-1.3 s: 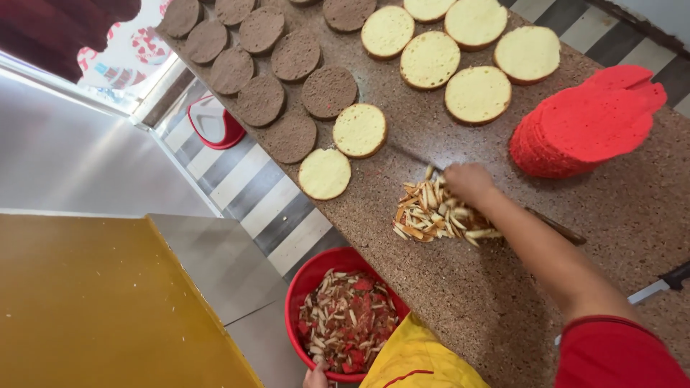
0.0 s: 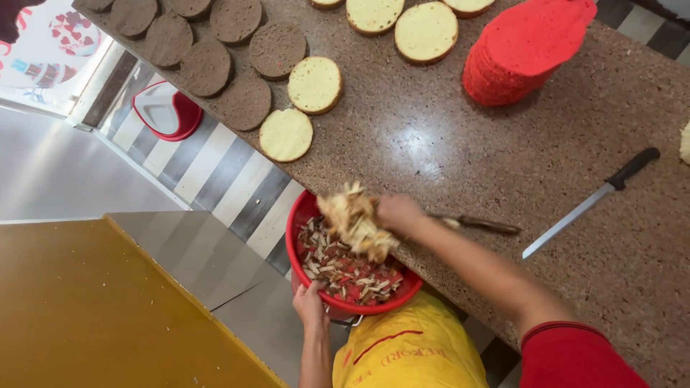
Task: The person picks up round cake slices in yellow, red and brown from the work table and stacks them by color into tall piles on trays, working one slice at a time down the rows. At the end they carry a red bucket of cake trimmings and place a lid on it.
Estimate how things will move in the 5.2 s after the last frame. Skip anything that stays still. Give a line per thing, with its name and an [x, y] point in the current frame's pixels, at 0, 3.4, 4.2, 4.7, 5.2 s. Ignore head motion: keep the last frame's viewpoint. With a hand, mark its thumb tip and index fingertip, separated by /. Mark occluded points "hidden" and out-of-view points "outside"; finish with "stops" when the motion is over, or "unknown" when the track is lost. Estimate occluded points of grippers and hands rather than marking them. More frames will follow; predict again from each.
red bucket: [350, 261] [107, 105] stops
pile of cake trimmings: [356, 221] [80, 91] stops
long metal spatula: [474, 223] hidden hidden hidden [598, 357]
black-handled knife: [595, 198] [595, 198] [595, 198] [519, 168] outside
left hand: [320, 283]/[318, 279] [203, 133]/[213, 133] [423, 303]/[432, 301] [514, 188]/[502, 178] outside/[576, 384]

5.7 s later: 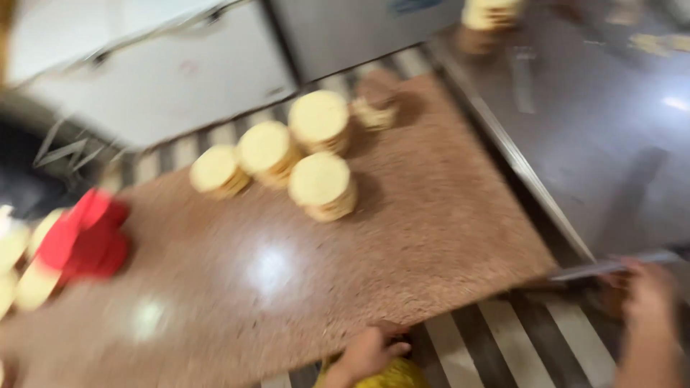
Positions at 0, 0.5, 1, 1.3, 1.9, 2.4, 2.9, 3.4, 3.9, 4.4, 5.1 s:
yellow cake slice: [319, 179] [319, 179] [335, 174] [209, 257] outside outside [72, 364] [71, 383] outside stops
yellow cake slice: hidden hidden hidden hidden hidden hidden outside outside [53, 384] [138, 378] [197, 364]
left hand: [406, 350]/[404, 332] outside outside outside outside outside outside outside outside outside outside/[36, 369]
right hand: [599, 246]/[594, 247] [469, 149]/[466, 154] [342, 146]/[342, 159] [239, 232]/[249, 237] outside/[16, 371] outside [66, 372]/[93, 345] outside/[72, 362] [75, 378]/[105, 354] [155, 378]/[180, 357] [213, 365]/[234, 347]

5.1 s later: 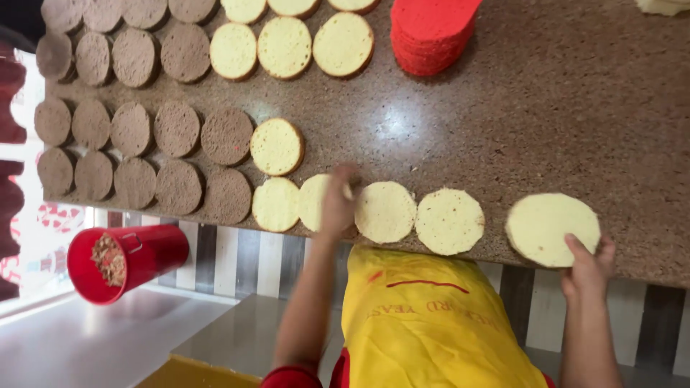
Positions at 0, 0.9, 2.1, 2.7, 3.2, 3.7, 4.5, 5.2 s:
tall stack of red cake slices: [432, 34] [432, 34] [432, 34] [432, 34] [383, 18] [545, 49] outside outside
yellow cake slice: [385, 211] [366, 208] [347, 148] stops
yellow cake slice: [552, 228] [488, 209] [433, 140] [414, 153] stops
yellow cake slice: [323, 203] [322, 146] [288, 140] stops
yellow cake slice: hidden hidden [478, 214] [479, 210] [513, 141] [487, 157] stops
left hand: [363, 193]/[355, 167] [318, 145]/[323, 126] [286, 235]/[272, 224] [321, 59]/[340, 72] outside/[361, 14] [510, 3]/[517, 23] outside outside
right hand: [567, 235]/[598, 226] [370, 200]/[383, 175] [440, 146]/[451, 133] [484, 214]/[497, 182] [525, 151]/[547, 140] [544, 173]/[565, 168] [678, 280]/[668, 279] unknown

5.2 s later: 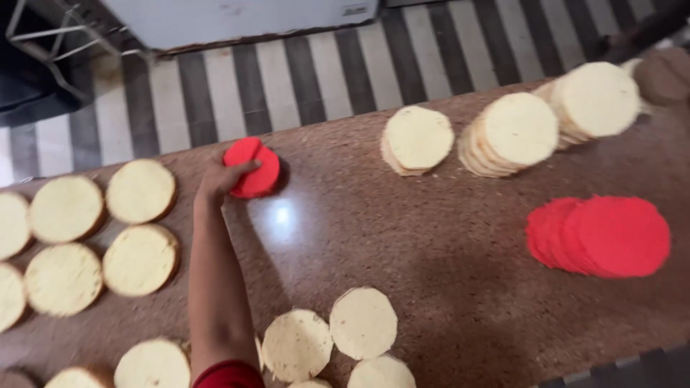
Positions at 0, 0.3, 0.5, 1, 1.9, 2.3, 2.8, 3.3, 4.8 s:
short stack of small red cake slices: [252, 168] [432, 218] [512, 269] hidden hidden hidden [526, 262] stops
yellow cake slice: [418, 137] [418, 137] [418, 137] [378, 124] [186, 161] [168, 162] [256, 141] [287, 216] [269, 217]
yellow cake slice: hidden hidden hidden hidden hidden hidden [191, 154] [214, 242] [203, 233]
yellow cake slice: [521, 128] [521, 128] [521, 128] hidden hidden hidden hidden hidden [320, 124]
left hand: [259, 159]/[242, 149] [433, 222]/[405, 192] [517, 256]/[496, 219] [445, 315]/[425, 271] [247, 355]/[237, 326] [181, 213]/[185, 209] [191, 171]/[172, 175] [219, 257]/[201, 265] [321, 355]/[304, 335]

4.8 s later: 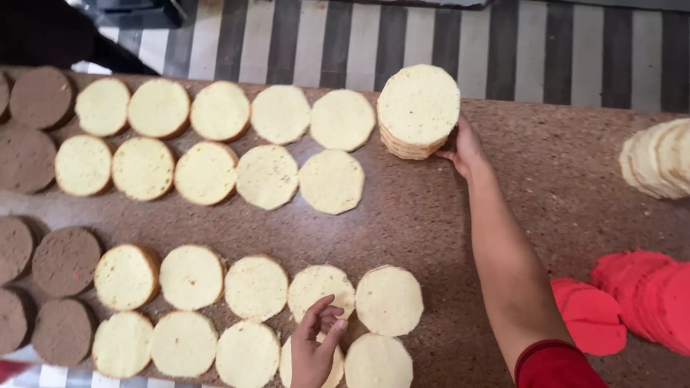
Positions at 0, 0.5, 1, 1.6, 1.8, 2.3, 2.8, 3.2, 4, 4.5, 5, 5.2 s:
yellow cake slice: [418, 103] [388, 107] [507, 149] [498, 134] [498, 134] [498, 134] [498, 134] [498, 134] [475, 134] [470, 129] [464, 210] [464, 210]
yellow cake slice: hidden hidden [417, 111] [440, 104] [519, 123] [538, 137] [535, 148] stops
yellow cake slice: hidden hidden hidden hidden [410, 117] [404, 116] [498, 147] [604, 171] [607, 161] stops
yellow cake slice: hidden hidden hidden hidden hidden hidden [431, 127] [410, 134] [399, 203] [396, 192] stops
left hand: [342, 323]/[331, 298] [315, 315]/[305, 293] [395, 125]/[369, 121] [435, 116]/[417, 111] [423, 123]/[400, 116] [402, 126]/[372, 117] [496, 157]/[466, 133] [398, 157]/[379, 157] [392, 217]/[370, 213] [380, 218]/[364, 206] [390, 216]/[378, 205] [490, 198]/[479, 187]
right hand: [459, 110]/[444, 111] [414, 100]/[441, 88] [519, 150]/[527, 145] [475, 109]/[471, 112] [538, 135]/[546, 128] [546, 149]/[565, 142] [531, 160]/[555, 144] [613, 187]/[632, 195] [474, 157]/[477, 163] [475, 152]/[481, 156] [497, 227]/[503, 224] [573, 219]/[571, 216]

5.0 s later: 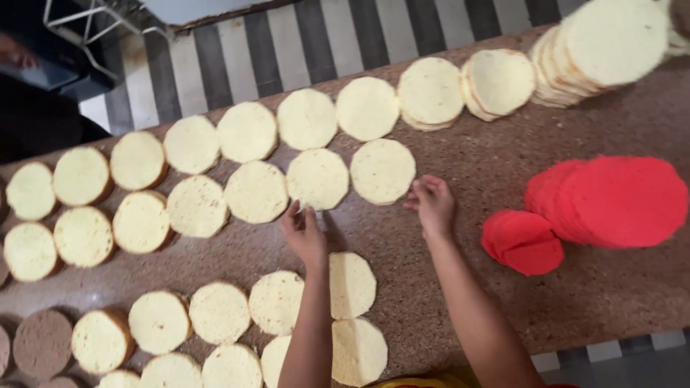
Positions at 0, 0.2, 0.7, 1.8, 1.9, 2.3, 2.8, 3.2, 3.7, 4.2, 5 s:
short stack of small red cake slices: [524, 241] [524, 241] [593, 221] outside stops
tall stack of yellow cake slices: [602, 48] [602, 48] [602, 48] [602, 48] [602, 48] [640, 40] [679, 25] stops
yellow cake slice: [431, 91] [431, 91] [431, 91] [431, 91] [431, 91] [431, 91] [439, 99] [446, 98] [473, 185] [473, 170] [467, 161]
yellow cake slice: [501, 81] [501, 81] [501, 81] [501, 81] [501, 81] [501, 81] [509, 80] [533, 80] [537, 168] [528, 164] [532, 152]
left hand: [314, 207]/[303, 201] [399, 159]/[390, 151] [518, 220]/[494, 201] [559, 176]/[540, 168] [503, 153]/[488, 148] [448, 137]/[424, 139] [450, 117]/[412, 125] [456, 117]/[418, 122] [476, 197]/[456, 196] [480, 155]/[471, 133] [488, 198]/[516, 165]
right hand: [418, 183]/[425, 178] [489, 150]/[490, 147] outside [627, 115]/[588, 115] [606, 114]/[558, 111] [644, 106]/[601, 100] [525, 89]/[536, 91] [548, 94]/[560, 92] [552, 176]/[559, 167] [503, 129]/[514, 95] [530, 191]/[559, 152]

